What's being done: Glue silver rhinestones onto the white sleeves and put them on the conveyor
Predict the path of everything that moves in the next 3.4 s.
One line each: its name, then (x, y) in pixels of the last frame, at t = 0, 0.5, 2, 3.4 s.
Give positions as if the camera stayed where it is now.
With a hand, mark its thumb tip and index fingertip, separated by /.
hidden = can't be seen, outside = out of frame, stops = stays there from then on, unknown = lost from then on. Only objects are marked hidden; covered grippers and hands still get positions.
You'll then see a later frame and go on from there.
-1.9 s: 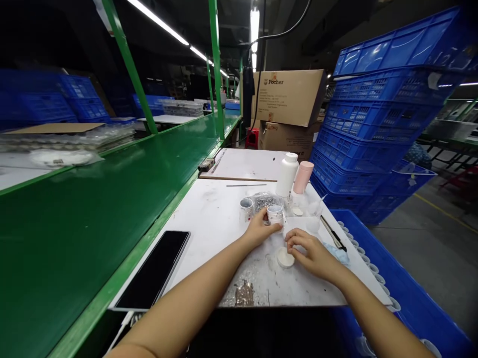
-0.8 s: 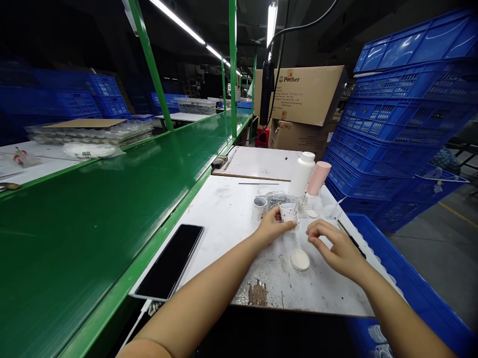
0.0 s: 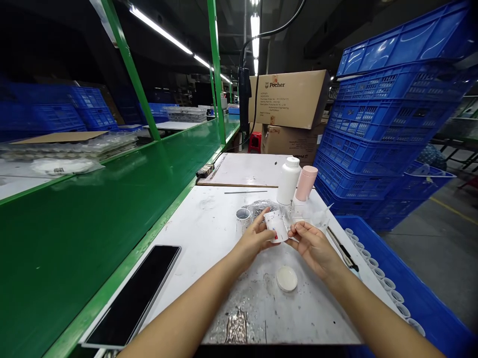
white cylindrical sleeve: (276, 226) (275, 227) (275, 242) (279, 240)
left hand: (279, 232)/(269, 209) (281, 229)/(266, 207) (276, 232)/(282, 236) (276, 229)/(288, 228)
right hand: (296, 224)/(297, 230) (296, 227)/(296, 232) (292, 238)/(293, 244) (296, 235)/(295, 235)

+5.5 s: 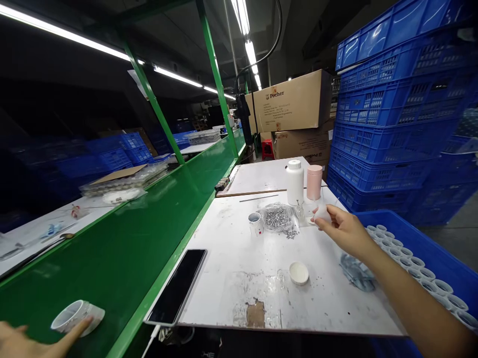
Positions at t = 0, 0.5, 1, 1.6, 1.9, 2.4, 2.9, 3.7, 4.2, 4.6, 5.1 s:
white cylindrical sleeve: (255, 224) (253, 222) (263, 224) (286, 240) stops
translucent glue squeeze bottle: (320, 213) (318, 208) (319, 208) (317, 216) (314, 218) (313, 220) (312, 220) (323, 212) (326, 210) (315, 218) (313, 219)
right hand: (315, 221)/(317, 220) (307, 205)/(310, 204) (322, 199)/(313, 206) (310, 213)/(303, 216) (308, 217)/(301, 218) (305, 219)/(299, 218) (304, 219)/(298, 218) (319, 208)/(309, 211) (324, 204)/(312, 208) (309, 216)/(302, 216) (305, 219)/(300, 219)

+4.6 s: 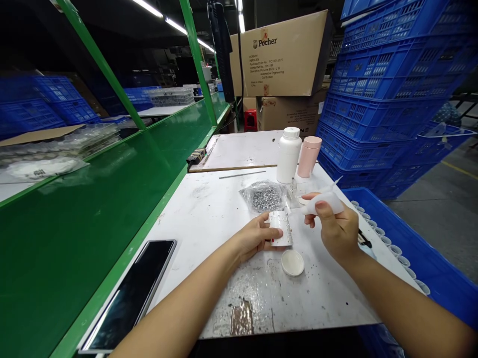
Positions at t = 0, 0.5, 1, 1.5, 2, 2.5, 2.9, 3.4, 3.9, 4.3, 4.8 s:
translucent glue squeeze bottle: (324, 204) (320, 205) (336, 200) (341, 198) (324, 207) (320, 209) (331, 208) (343, 200) (322, 207) (319, 208) (332, 200)
left hand: (288, 234)/(285, 215) (288, 235)/(287, 215) (287, 233)/(282, 216) (279, 227)/(279, 214) (286, 231)/(284, 212) (286, 232)/(284, 213) (286, 231)/(284, 213) (279, 226)/(282, 212) (282, 233)/(285, 216) stops
right hand: (317, 201)/(304, 200) (310, 205)/(300, 204) (329, 197)/(314, 197) (335, 193)/(319, 194) (313, 207)/(303, 200) (308, 209)/(300, 202) (320, 204)/(309, 199) (337, 197)/(320, 192) (312, 208)/(302, 201) (308, 208)/(299, 202) (321, 197)/(319, 186)

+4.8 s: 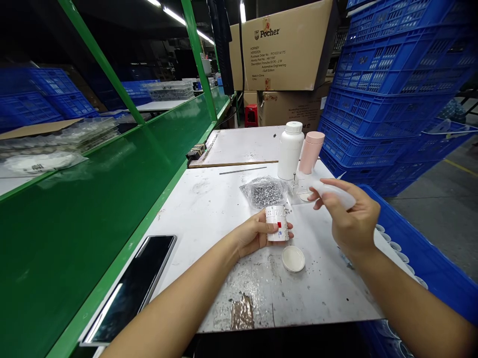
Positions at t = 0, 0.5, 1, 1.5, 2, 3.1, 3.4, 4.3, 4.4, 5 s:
white cylindrical sleeve: (277, 223) (259, 199) (256, 197) (256, 201) (261, 203) stops
translucent glue squeeze bottle: (335, 196) (327, 201) (321, 193) stops
left hand: (281, 229)/(284, 211) (264, 205)/(258, 185) (262, 204)/(252, 184) (263, 206)/(255, 186) (267, 209)/(259, 189) stops
right hand: (323, 192)/(321, 182) (321, 208)/(321, 201) (312, 216)/(309, 214) (293, 210)/(292, 216) (294, 223)/(290, 229) (285, 226)/(287, 229) (288, 224)/(289, 222) (289, 217)/(294, 219) (289, 216)/(293, 219) (294, 238)/(298, 244)

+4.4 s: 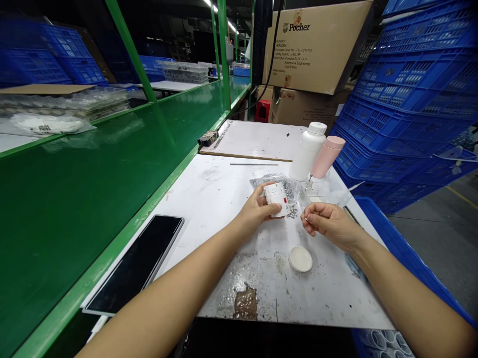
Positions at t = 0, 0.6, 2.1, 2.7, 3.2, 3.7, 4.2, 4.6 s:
white cylindrical sleeve: (276, 199) (275, 199) (281, 202) (291, 206) stops
left hand: (285, 206)/(276, 184) (284, 207)/(276, 184) (289, 212)/(282, 186) (300, 225)/(292, 187) (304, 228)/(295, 189) (305, 229)/(298, 191) (304, 230)/(299, 192) (304, 227)/(294, 189)
right hand: (305, 215)/(306, 219) (306, 237)/(308, 244) (313, 215)/(315, 221) (306, 203)/(306, 209) (306, 206)/(305, 211) (307, 207)/(312, 212) (306, 208)/(312, 213) (309, 205)/(313, 210)

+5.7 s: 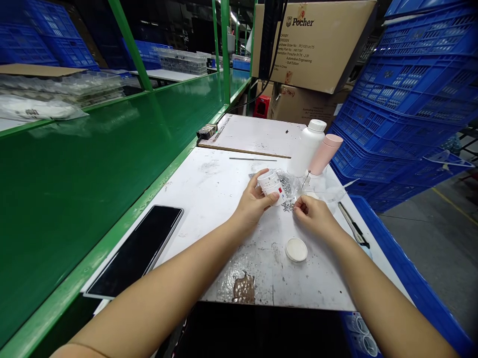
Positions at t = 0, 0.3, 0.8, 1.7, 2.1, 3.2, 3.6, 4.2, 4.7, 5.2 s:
white cylindrical sleeve: (270, 184) (270, 184) (271, 185) (272, 186) (272, 186) (273, 187) (273, 186) (287, 214) stops
left hand: (282, 194)/(268, 171) (282, 194)/(268, 171) (283, 194)/(269, 171) (283, 196)/(270, 172) (283, 195)/(270, 172) (284, 197)/(272, 174) (284, 197)/(270, 173) (287, 200)/(297, 210) (286, 204)/(298, 219) (288, 206)/(298, 219)
right hand: (298, 209)/(297, 212) (302, 209)/(297, 210) (300, 228)/(295, 230) (305, 230)/(301, 234) (303, 230)/(300, 235) (299, 244)/(297, 249) (299, 243)/(297, 249) (315, 212)/(315, 217) (310, 217)/(308, 221) (309, 218)/(312, 222)

